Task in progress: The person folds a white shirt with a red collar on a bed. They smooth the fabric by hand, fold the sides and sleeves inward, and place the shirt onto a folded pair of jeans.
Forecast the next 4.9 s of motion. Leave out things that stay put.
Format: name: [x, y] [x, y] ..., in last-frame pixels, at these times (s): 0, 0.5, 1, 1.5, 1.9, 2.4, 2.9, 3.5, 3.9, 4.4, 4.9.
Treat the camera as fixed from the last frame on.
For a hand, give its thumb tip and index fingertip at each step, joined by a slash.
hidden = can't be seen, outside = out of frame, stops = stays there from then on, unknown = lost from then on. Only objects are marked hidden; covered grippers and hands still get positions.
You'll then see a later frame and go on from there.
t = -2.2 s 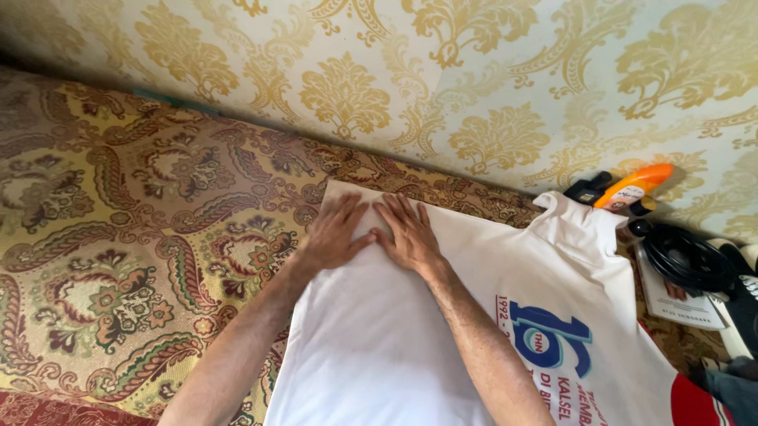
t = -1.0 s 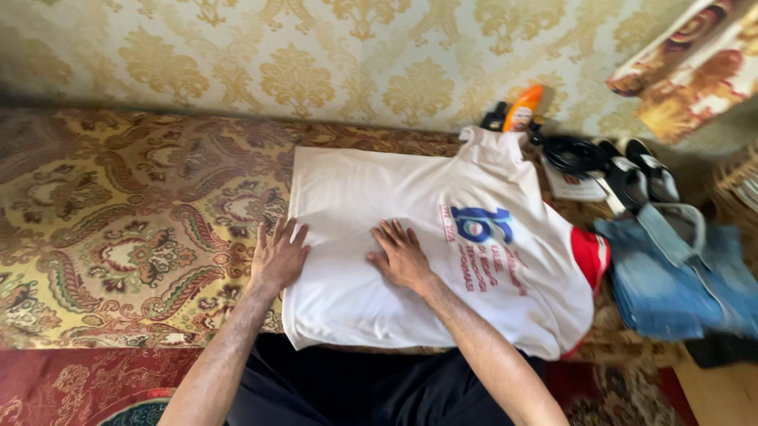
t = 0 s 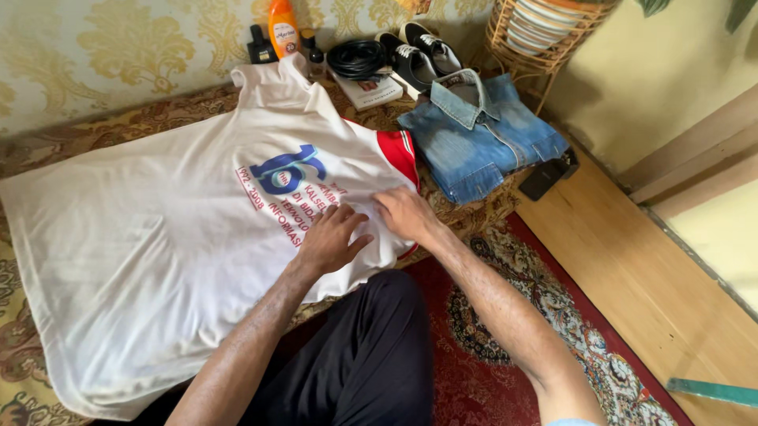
white polo shirt with red collar: [219, 219] [222, 221] [215, 225] [216, 238] [216, 236] [215, 237] [210, 231] [210, 231] [217, 236] [221, 242] [226, 247]
left hand: [369, 241]/[363, 221] [411, 226]/[400, 204] [401, 204]/[398, 204] [288, 128]/[292, 120] [288, 106]/[295, 92] [291, 82]/[291, 78] [294, 76]/[290, 70] [286, 102]/[284, 89] [316, 149]/[321, 137] [340, 211]/[339, 191] [357, 191]/[352, 186]
right hand: [378, 210]/[374, 198] [386, 153]/[393, 148] [386, 148]/[389, 137] [323, 121]/[335, 123] [326, 114]/[336, 115] [322, 114]/[337, 116] [331, 128]/[339, 123] [332, 129]/[339, 124] [337, 129]/[338, 122] [340, 125]/[340, 118] [346, 125]/[337, 122]

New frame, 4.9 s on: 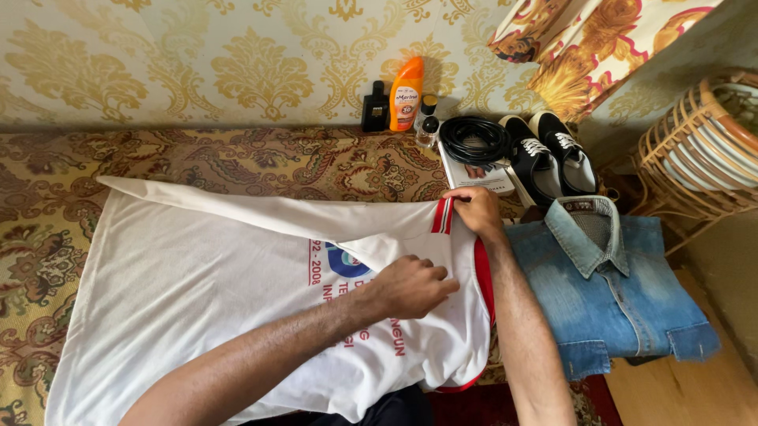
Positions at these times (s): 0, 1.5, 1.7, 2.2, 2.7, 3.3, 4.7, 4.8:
white polo shirt with red collar: [290, 290] [291, 290] [294, 293] [285, 293] [278, 302] [282, 302] [297, 299] [299, 299]
left hand: [447, 296]/[442, 286] [119, 188]/[104, 197] [112, 186]/[107, 184] [79, 230]/[90, 226] [84, 289]/[75, 277] [94, 225]/[91, 226] [180, 275]/[161, 231] [181, 277]/[162, 233]
right hand: [455, 202]/[446, 195] [232, 237]/[231, 227] [236, 232]/[238, 226] [240, 237]/[238, 235] [245, 264]/[244, 255] [225, 266]/[221, 264] [327, 255]/[319, 248] [330, 258]/[317, 252]

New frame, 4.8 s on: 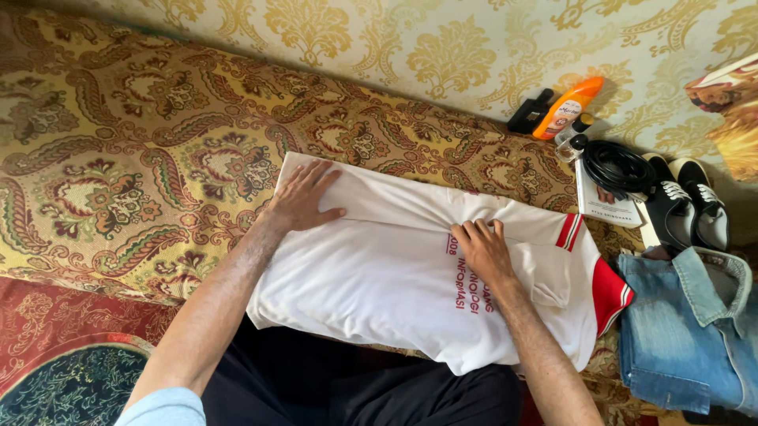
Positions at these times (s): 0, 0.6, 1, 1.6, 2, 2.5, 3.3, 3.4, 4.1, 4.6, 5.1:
white polo shirt with red collar: [432, 263] [432, 266] [435, 266] [429, 261] [430, 264] [428, 267] [389, 217] [382, 201] [368, 179] [367, 185] [373, 186]
left hand: [344, 211]/[337, 169] [322, 213]/[332, 207] [312, 224]/[315, 207] [283, 214]/[294, 209] [345, 195]/[351, 172] [325, 167]/[323, 151] [283, 104]/[275, 100] [277, 91]/[267, 89] [290, 125]/[289, 106] [275, 130]/[283, 125] [350, 165]/[352, 142]
right hand: [466, 236]/[457, 227] [465, 241]/[463, 236] [459, 252]/[458, 235] [454, 244]/[449, 235] [408, 220]/[417, 195] [460, 201]/[466, 190] [426, 134]/[436, 135] [416, 118]/[427, 118] [398, 134]/[408, 118] [440, 148]/[438, 140] [459, 162]/[477, 139]

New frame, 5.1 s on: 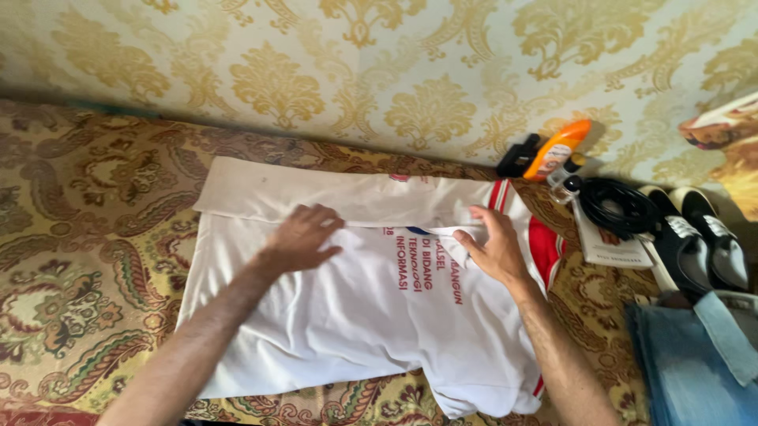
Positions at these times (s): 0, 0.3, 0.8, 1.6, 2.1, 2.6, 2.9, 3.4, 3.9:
white polo shirt with red collar: [367, 270] [372, 278] [379, 280] [374, 282] [369, 276] stops
left hand: [341, 249]/[342, 224] [441, 278]/[477, 235] [464, 254]/[466, 235] [495, 294]/[500, 289] [461, 221]/[460, 206] [455, 245]/[452, 199] [465, 265]/[479, 235] [525, 298]/[523, 289] [534, 265]/[530, 247]
right hand: [456, 238]/[472, 211] [480, 282]/[496, 246] [540, 246]/[534, 241] [515, 235]/[514, 241] [501, 194]/[516, 203] [502, 178]/[514, 184] [504, 181]/[510, 176] [520, 205]/[521, 187] [512, 190]/[511, 174]

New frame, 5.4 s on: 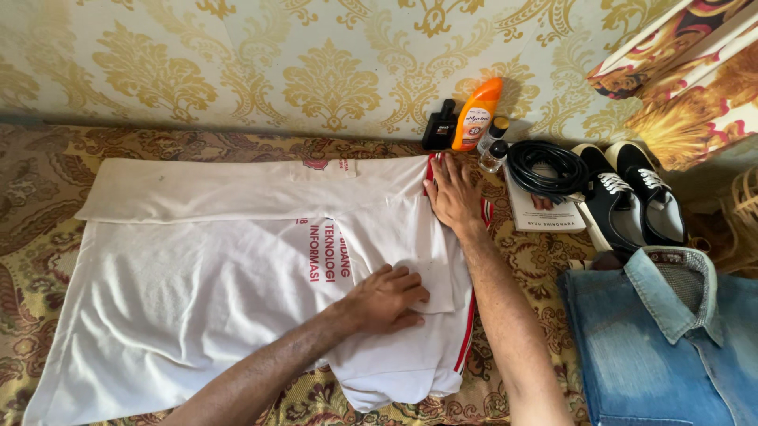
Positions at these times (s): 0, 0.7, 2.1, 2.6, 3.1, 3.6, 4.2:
white polo shirt with red collar: [282, 270] [291, 277] [292, 294] [294, 284] [291, 306] [297, 284] [298, 284]
left hand: [421, 318]/[420, 301] [350, 386]/[347, 346] [411, 376]/[423, 356] [407, 353]/[402, 342] [402, 367]/[393, 358] [441, 344]/[439, 327] [440, 352]/[438, 339]
right hand: [426, 183]/[436, 161] [411, 310]/[416, 290] [438, 387]/[433, 372] [441, 349]/[443, 338] [506, 345]/[495, 344] [494, 341]/[486, 341] [494, 337]/[487, 335]

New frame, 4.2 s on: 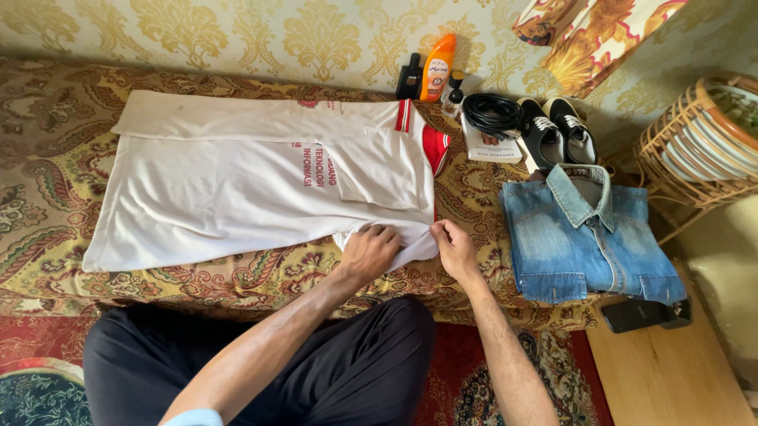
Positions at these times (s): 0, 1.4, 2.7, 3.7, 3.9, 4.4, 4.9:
white polo shirt with red collar: [278, 180] [275, 178] [275, 174] [274, 169] [269, 163] [262, 160] [260, 166]
left hand: [394, 248]/[393, 238] [373, 254]/[360, 242] [383, 233]/[385, 225] [393, 171]/[395, 168] [370, 120]/[374, 126] [329, 85]/[325, 89] [353, 122]/[339, 110]
right hand: [433, 226]/[431, 231] [398, 246]/[405, 237] [455, 229]/[466, 221] [478, 165]/[466, 168] [463, 122]/[450, 140] [394, 65]/[406, 81] [376, 124]/[389, 128]

